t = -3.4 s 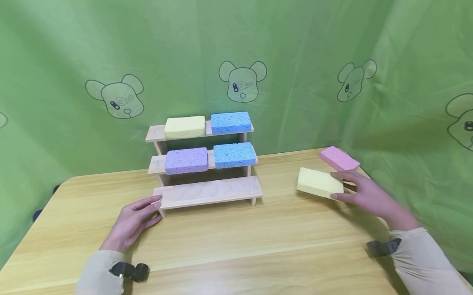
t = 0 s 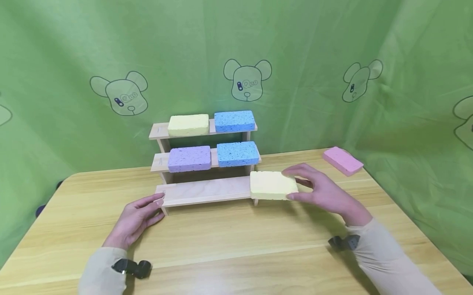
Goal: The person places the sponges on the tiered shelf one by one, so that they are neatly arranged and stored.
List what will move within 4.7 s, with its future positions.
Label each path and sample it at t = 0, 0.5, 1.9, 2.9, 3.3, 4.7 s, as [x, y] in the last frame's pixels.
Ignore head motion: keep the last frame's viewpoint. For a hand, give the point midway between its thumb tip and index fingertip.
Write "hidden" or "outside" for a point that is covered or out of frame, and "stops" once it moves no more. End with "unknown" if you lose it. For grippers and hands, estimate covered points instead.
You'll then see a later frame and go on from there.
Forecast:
yellow sponge: [274, 185] [268, 186] [254, 187] [234, 192] [231, 193] [221, 192]
right hand: [296, 184] [290, 185] [276, 185] [257, 188] [254, 188] [243, 190]

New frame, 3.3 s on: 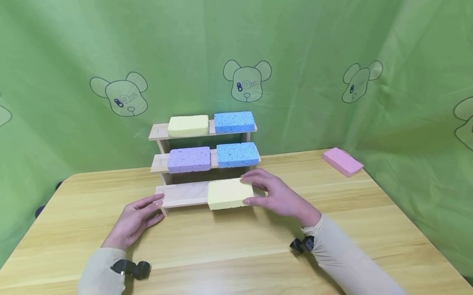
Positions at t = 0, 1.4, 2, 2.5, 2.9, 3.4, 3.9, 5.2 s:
yellow sponge: [231, 193] [220, 193] [210, 192] [203, 194] [197, 192] [193, 193] stops
right hand: [253, 189] [243, 190] [233, 191] [226, 191] [220, 189] [215, 191] [213, 192] [248, 186]

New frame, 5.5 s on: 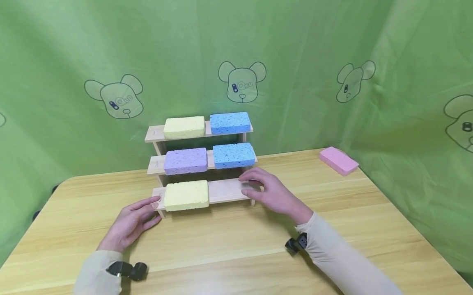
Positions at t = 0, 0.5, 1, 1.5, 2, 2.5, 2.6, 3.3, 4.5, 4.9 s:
right hand: [252, 185] [263, 183] [273, 183] [283, 179] [298, 172] [310, 168] [311, 167] [327, 164] [358, 157] [360, 158]

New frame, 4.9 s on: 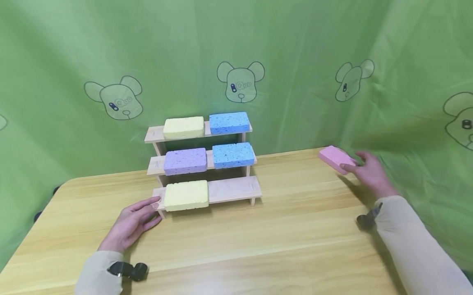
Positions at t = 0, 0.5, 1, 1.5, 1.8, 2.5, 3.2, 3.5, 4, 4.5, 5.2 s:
pink sponge: [338, 160] [338, 159] [338, 158] [340, 159] [338, 157] [332, 158] [320, 158] [315, 161] [307, 164] [305, 169] [301, 173]
right hand: [359, 157] [358, 160] [356, 164] [357, 162] [355, 160] [351, 161] [340, 161] [336, 163] [331, 165] [328, 168] [324, 172]

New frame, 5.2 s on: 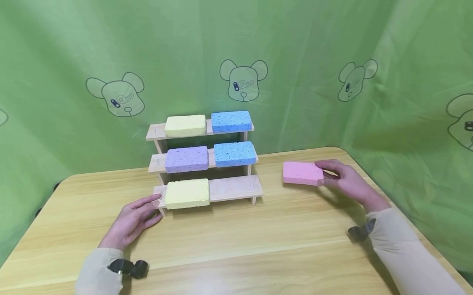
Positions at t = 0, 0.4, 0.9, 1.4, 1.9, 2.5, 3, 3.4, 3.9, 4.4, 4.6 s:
pink sponge: [303, 173] [301, 175] [296, 176] [293, 177] [292, 179] [282, 183] [271, 185] [262, 185] [258, 186] [253, 187] [250, 188]
right hand: [326, 172] [324, 174] [320, 176] [318, 177] [317, 179] [308, 182] [296, 184] [288, 184] unknown

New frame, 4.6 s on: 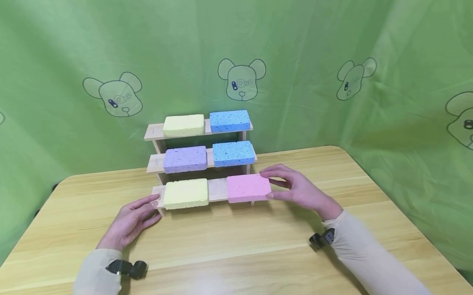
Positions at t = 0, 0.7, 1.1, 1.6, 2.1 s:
pink sponge: [249, 188] [243, 187] stops
right hand: [275, 185] [268, 184] [265, 184] stops

